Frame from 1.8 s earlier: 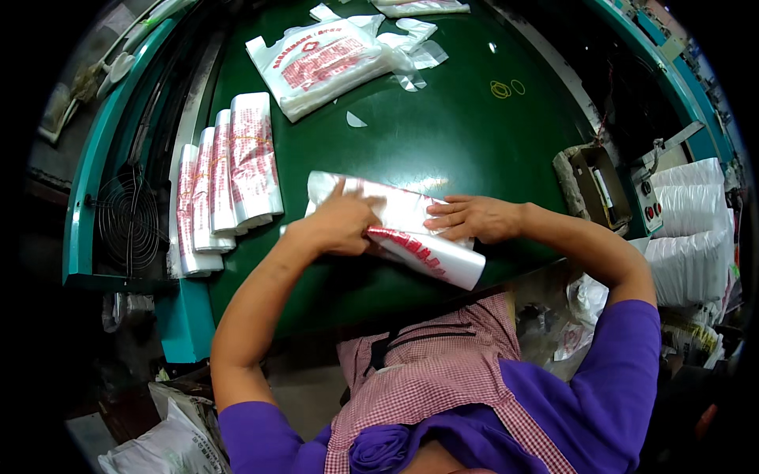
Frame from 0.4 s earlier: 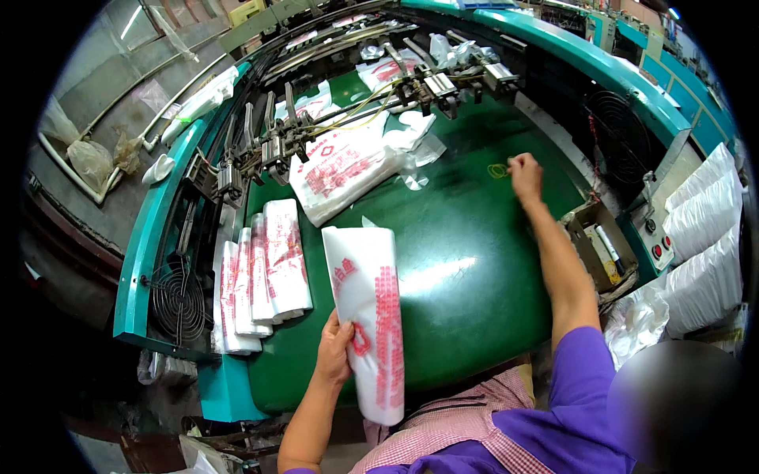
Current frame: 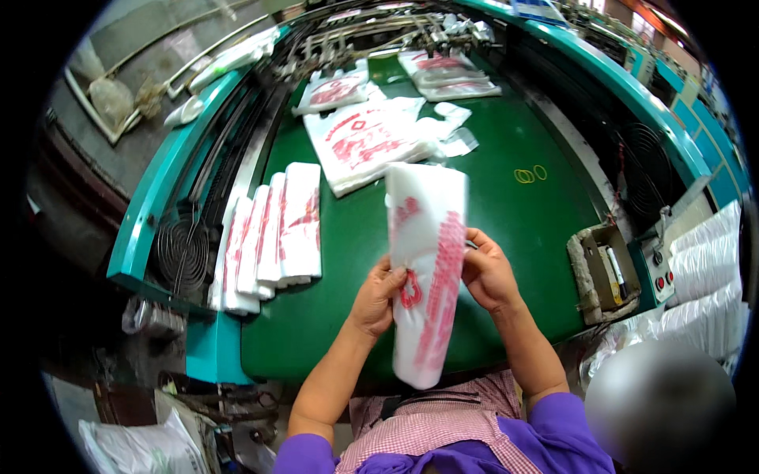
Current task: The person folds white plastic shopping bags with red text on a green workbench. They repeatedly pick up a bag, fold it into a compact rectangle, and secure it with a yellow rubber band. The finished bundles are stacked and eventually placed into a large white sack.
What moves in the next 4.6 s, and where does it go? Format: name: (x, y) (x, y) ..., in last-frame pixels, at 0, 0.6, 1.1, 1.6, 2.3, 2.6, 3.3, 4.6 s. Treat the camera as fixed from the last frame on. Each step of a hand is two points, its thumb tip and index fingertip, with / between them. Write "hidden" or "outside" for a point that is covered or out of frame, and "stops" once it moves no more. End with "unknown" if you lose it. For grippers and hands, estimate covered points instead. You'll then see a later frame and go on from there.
white plastic bag stack with red print: (425, 273) (386, 266) (320, 213) (319, 207) (312, 209) stops
white plastic bag stack with red print: (365, 142) (365, 142) (364, 146) (376, 157) (409, 195) (408, 232) (422, 220) (424, 262)
yellow rubber band: (494, 198) (369, 261) (304, 195) (311, 191) hidden hidden hidden hidden
left hand: (403, 273)/(410, 253) (361, 271)/(363, 255) (330, 263)/(324, 252) (331, 253)/(324, 241) (377, 255)/(368, 239) (348, 313)/(348, 287) (402, 271)/(401, 257) (376, 307)/(390, 297)
right hand: (456, 250)/(449, 233) (379, 274)/(397, 232) (381, 174)/(375, 156) (406, 150)/(410, 148) (421, 131)/(423, 117) (497, 335)/(479, 290) (427, 264)/(427, 254) (462, 249)/(450, 239)

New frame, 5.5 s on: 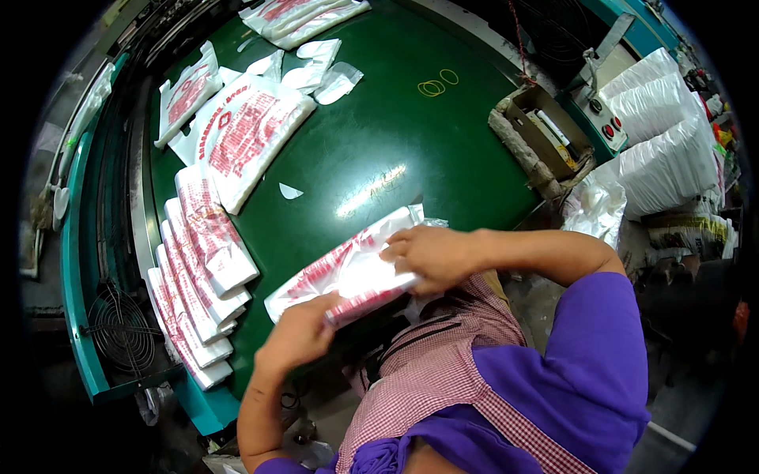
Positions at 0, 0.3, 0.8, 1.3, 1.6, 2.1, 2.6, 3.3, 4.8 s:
white plastic bag stack with red print: (350, 270) (350, 260) (332, 273) (288, 274) (310, 279) (216, 225) (211, 217) stops
white plastic bag stack with red print: (249, 136) (249, 136) (249, 136) (249, 136) (249, 136) (249, 136) (248, 114) (226, 171) (319, 207)
yellow rubber band: (428, 89) (428, 89) (389, 120) (297, 208) (327, 321) (240, 253) (198, 212) hidden hidden
left hand: (334, 327)/(336, 300) (345, 276)/(331, 245) (323, 281)/(316, 263) (274, 283)/(282, 256) (296, 270)/(280, 250) (256, 259)/(245, 233) (251, 249)/(241, 238) (297, 228)/(299, 214) (347, 276)/(350, 261)
right hand: (412, 297)/(394, 267) (379, 214)/(374, 203) (383, 98)/(386, 97) (362, 154)/(347, 172) (381, 346)/(376, 337) (250, 230)/(240, 216) (300, 119)/(300, 121) unknown

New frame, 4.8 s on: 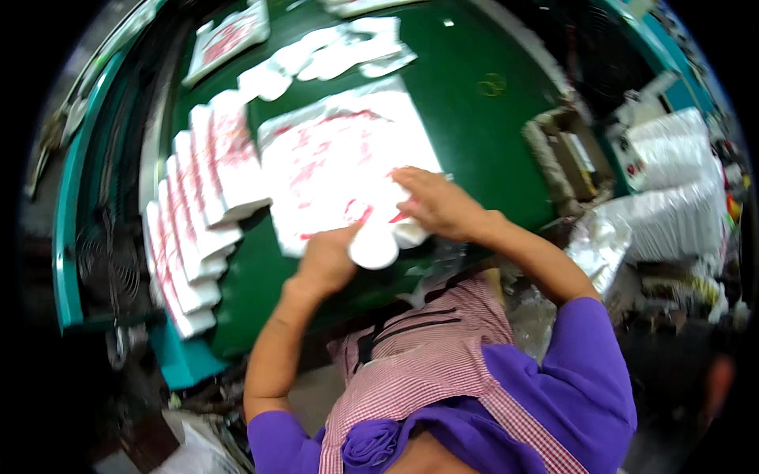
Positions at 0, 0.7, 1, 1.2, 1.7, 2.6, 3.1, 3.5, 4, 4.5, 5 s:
white plastic bag stack with red print: (346, 172) (348, 166) (349, 184) (355, 190) (361, 247) (367, 248) (354, 221) (356, 215) (306, 196) (323, 218) (315, 220)
yellow rubber band: (487, 87) (487, 87) (487, 87) (487, 87) (487, 87) (487, 87) (429, 120) (386, 149) (340, 183) (415, 218) (422, 228)
white plastic offcuts: (332, 55) (332, 55) (332, 55) (332, 55) (332, 55) (332, 55) (332, 55) (332, 55) (332, 55) (332, 52) (271, 77)
left hand: (357, 247)/(364, 233) (319, 233)/(337, 207) (308, 247)/(325, 226) (316, 258)/(336, 235) (307, 273)/(329, 260) (361, 266)/(354, 220) (333, 227)/(331, 206) (330, 235)/(336, 195) (279, 193)/(269, 190) (330, 205)/(323, 196) (330, 207)/(324, 199)
right hand: (402, 209)/(394, 176) (417, 215)/(393, 209) (403, 253)/(387, 266) (426, 194)/(399, 199) (410, 244)/(385, 243) (405, 191)/(404, 178) (370, 166)/(370, 155) (424, 119)/(413, 131) (376, 112)/(368, 111) (366, 49)/(382, 38) (277, 76)/(277, 72)

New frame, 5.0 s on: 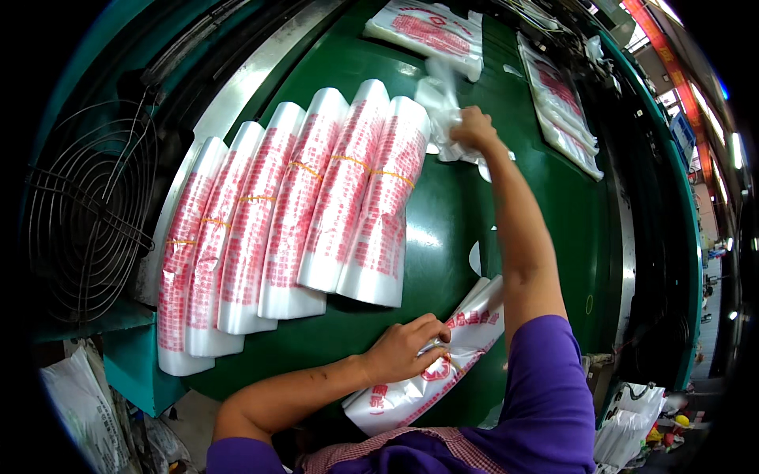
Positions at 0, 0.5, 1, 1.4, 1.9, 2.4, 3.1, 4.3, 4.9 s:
white plastic bag stack with red print: (344, 184) (344, 184) (344, 184) (344, 184) (344, 184) (344, 184) (350, 182) (373, 137) (373, 137)
white plastic bag stack with red print: (387, 201) (387, 201) (387, 201) (387, 201) (387, 201) (387, 201) (384, 191) (387, 146) (387, 146)
white plastic bag stack with red print: (433, 361) (412, 325) (368, 288) (358, 288) (399, 310) (426, 340) (410, 196) (412, 165) (411, 163)
white plastic bag stack with red print: (569, 148) (569, 148) (569, 148) (569, 148) (569, 148) (569, 148) (569, 148) (578, 182) (610, 282)
row of folded bag bundles: (247, 228) (247, 228) (247, 228) (247, 228) (247, 228) (247, 228) (248, 227) (314, 107) (314, 107)
yellow rubber band: (448, 361) (388, 299) (390, 289) (393, 285) (396, 281) (412, 283) hidden (380, 150) hidden
white plastic offcuts: (448, 118) (534, 313) (562, 458) (532, 424) (540, 433) stops
clear plastic strip: (494, 424) (494, 424) (494, 424) (494, 424) (490, 448) hidden hidden hidden hidden
left hand: (445, 349)/(444, 337) (406, 309)/(408, 298) (376, 277)/(375, 266) (365, 277)/(366, 265) (407, 302)/(407, 289) (427, 326)/(428, 316) (196, 322)/(179, 310) (390, 234)/(397, 214) (439, 367)/(455, 326)
right hand: (456, 125)/(456, 118) (532, 335)/(540, 322) (555, 453)/(556, 455) (513, 415)/(521, 413) (482, 439)/(507, 426) (552, 438)/(562, 424) (388, 228)/(432, 185) (542, 195)/(549, 200) (653, 267)/(659, 241)

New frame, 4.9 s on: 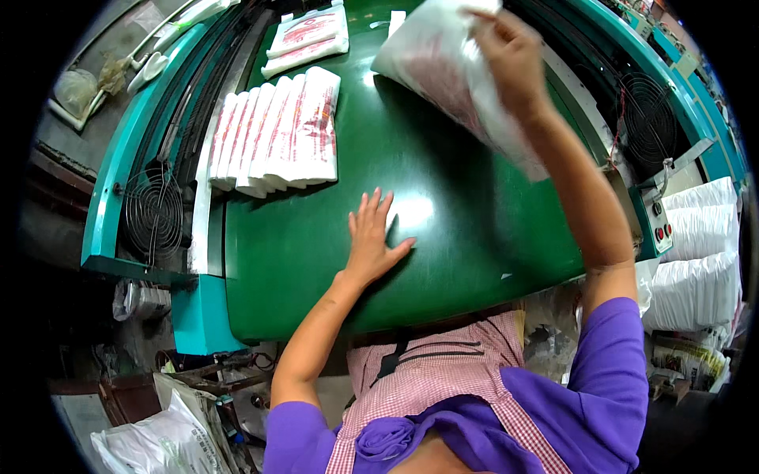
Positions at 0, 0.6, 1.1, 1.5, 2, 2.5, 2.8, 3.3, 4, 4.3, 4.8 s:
white plastic bag stack with red print: (457, 77) (420, 214) (469, 215) (468, 203) (463, 195) (466, 202) (469, 195) (449, 240) (456, 250) (457, 283) (426, 228)
left hand: (409, 240)/(389, 195) (361, 270)/(365, 257) (346, 297)/(353, 289) (401, 238)/(392, 233) (411, 261)/(427, 250) (402, 268)/(421, 237) (388, 253)/(404, 241) (397, 249)/(419, 240) (411, 248)/(410, 225) (430, 297)/(419, 272) (392, 221)/(392, 197)
right hand: (470, 36)/(465, 20) (461, 175)/(460, 148) (500, 296)/(494, 274) (466, 239)/(461, 226) (447, 231)/(450, 206) (441, 271)/(441, 241) (505, 212)/(480, 204) (487, 260)/(461, 257) (466, 213)/(467, 203) (550, 140)/(557, 137) (428, 217)/(424, 208)

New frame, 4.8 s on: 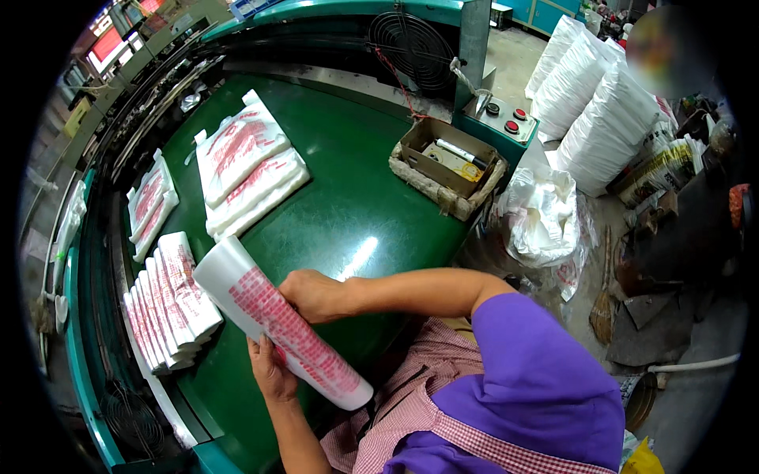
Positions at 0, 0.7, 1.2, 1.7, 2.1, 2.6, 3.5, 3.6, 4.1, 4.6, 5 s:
white plastic bag stack with red print: (282, 326) (283, 332) (301, 353) (227, 279) (201, 272) stops
white plastic bag stack with red print: (240, 145) (240, 145) (240, 145) (240, 145) (242, 145) (223, 173) (296, 283) (295, 280) (283, 273) (285, 271) (289, 277)
left hand: (262, 336)/(256, 315) (268, 349)/(255, 325) (294, 356)/(272, 334) (231, 328)/(212, 317) (232, 314)/(223, 301) (222, 312)/(212, 298) (280, 404)/(257, 383) (284, 396)/(279, 377) (298, 328)/(290, 320) (316, 337)/(320, 318) (309, 351)/(301, 320)
right hand: (286, 311)/(280, 307) (288, 319)/(276, 304) (331, 358)/(292, 357) (225, 289)/(218, 248) (225, 189)/(218, 180) (227, 179)/(229, 177) (414, 335)/(372, 305) (432, 339)/(378, 322) (322, 305)/(307, 294) (325, 297)/(318, 280) (340, 337)/(310, 301)

